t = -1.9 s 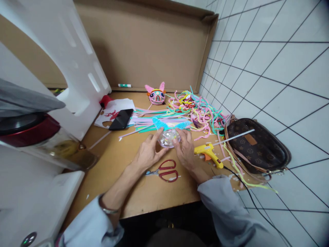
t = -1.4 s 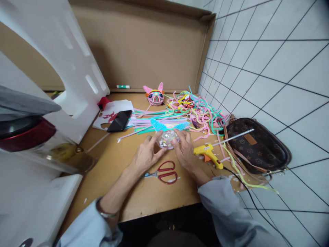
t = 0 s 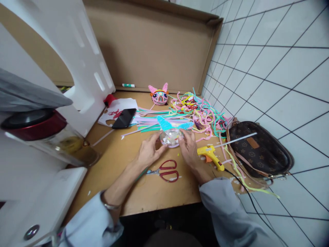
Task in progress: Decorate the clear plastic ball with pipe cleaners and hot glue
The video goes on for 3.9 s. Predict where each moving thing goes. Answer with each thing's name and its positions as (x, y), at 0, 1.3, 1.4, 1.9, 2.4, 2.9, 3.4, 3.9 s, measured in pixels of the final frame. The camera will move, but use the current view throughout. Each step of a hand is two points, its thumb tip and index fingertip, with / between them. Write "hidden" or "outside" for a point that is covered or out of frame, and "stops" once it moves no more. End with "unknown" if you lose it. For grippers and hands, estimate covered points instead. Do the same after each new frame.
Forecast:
left hand: (166, 144)/(163, 133) (160, 138)/(166, 135) (159, 138)/(164, 134) (163, 138)/(159, 136) (164, 140)/(159, 135) (165, 141)/(160, 136) (162, 134)/(161, 133) (163, 136)/(159, 135)
right hand: (180, 137)/(178, 129) (183, 135)/(186, 133) stops

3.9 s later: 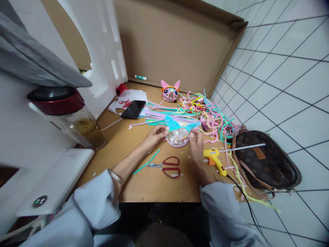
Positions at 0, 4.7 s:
right hand: (191, 134)/(191, 132) (185, 132)/(185, 133)

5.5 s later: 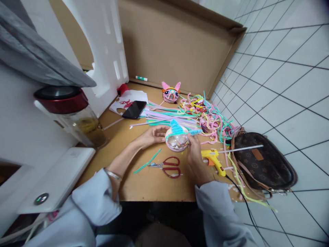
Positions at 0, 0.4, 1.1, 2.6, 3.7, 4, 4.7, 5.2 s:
clear plastic ball with blue ears: (177, 140) (178, 140) (172, 138) (174, 132) stops
left hand: (168, 141)/(169, 130) (168, 140)/(171, 130) (164, 135)/(163, 128) (173, 134)/(167, 127) (170, 132)/(166, 127) (167, 141)/(167, 126) (168, 139)/(167, 129) (170, 139)/(169, 129)
right hand: (187, 133)/(187, 133) (187, 133)/(188, 133) (186, 133)/(188, 136) (183, 132)/(182, 129) (177, 142)/(183, 129) (183, 136)/(184, 130) (178, 142)/(183, 132) (175, 144)/(183, 133)

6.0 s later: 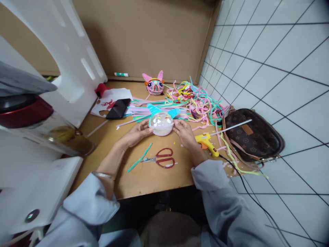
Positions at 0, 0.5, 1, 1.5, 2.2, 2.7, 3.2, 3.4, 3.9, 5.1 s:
clear plastic ball with blue ears: (161, 123) (161, 123) (161, 123) (161, 118) (161, 117) (162, 116) stops
left hand: (155, 130)/(157, 119) (155, 130)/(158, 120) (156, 132)/(156, 115) (158, 125)/(155, 111) (158, 126)/(152, 110) (158, 120)/(157, 111) (158, 119)/(156, 110) (157, 118)/(155, 110) (156, 119)/(151, 110) (149, 118)/(146, 114)
right hand: (174, 120)/(174, 123) (172, 122)/(173, 122) (171, 126)/(175, 122) (170, 120)/(174, 116) (172, 119)/(175, 115) (169, 119)/(172, 116) (170, 118)/(174, 115) (171, 118)/(174, 115) (173, 121)/(178, 120) (207, 107)/(201, 108)

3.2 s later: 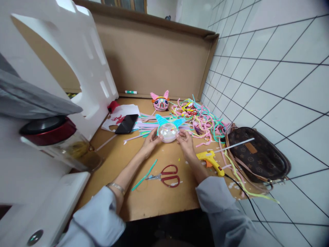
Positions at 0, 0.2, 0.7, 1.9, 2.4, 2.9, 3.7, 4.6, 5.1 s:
bunch of multicolored pipe cleaners: hidden hidden hidden hidden hidden hidden (189, 110) (228, 93) (217, 99)
long yellow pipe cleaner: hidden hidden hidden hidden hidden hidden hidden (216, 82) (189, 98)
left hand: (164, 136)/(162, 126) (164, 135)/(161, 126) (162, 135)/(157, 126) (155, 134)/(152, 130) (158, 137)/(155, 135) (158, 139)/(156, 137) (157, 139)/(157, 138) (158, 139)/(158, 138) (158, 133)/(149, 120)
right hand: (176, 135)/(179, 131) (176, 134)/(179, 131) (178, 137)/(182, 136) (210, 125)/(204, 126) (222, 110)/(218, 109) (215, 119)/(213, 118) (190, 115)/(188, 115) (221, 84)/(220, 84) (199, 91)/(206, 96)

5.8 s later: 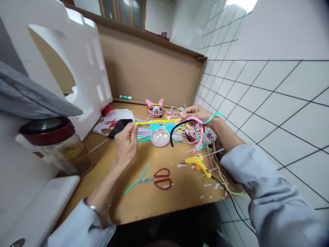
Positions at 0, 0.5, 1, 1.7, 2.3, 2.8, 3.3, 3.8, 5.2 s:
bunch of multicolored pipe cleaners: (194, 125) (208, 119) (206, 134) stops
long yellow pipe cleaner: (158, 121) (131, 136) (158, 144) (174, 163) (176, 171) (150, 143) (153, 137) (159, 137) (162, 169)
folded yellow pipe cleaner: hidden (119, 142) (149, 139) (129, 138) (132, 151) (135, 166) stops
left hand: (136, 124)/(139, 127) (111, 123)/(120, 126) (150, 142)/(152, 148) (128, 141)/(129, 143) (161, 151)/(161, 158) (137, 132)/(135, 145) (132, 130)/(132, 139) (138, 135)/(138, 138) (160, 145)/(154, 149)
right hand: (179, 119)/(183, 119) (213, 107)/(211, 107) (148, 147)/(148, 136) (170, 143)/(162, 139) (155, 155)/(163, 165) (162, 151)/(160, 158) (173, 141)/(171, 145) (177, 138)/(175, 143) (156, 153)/(156, 155)

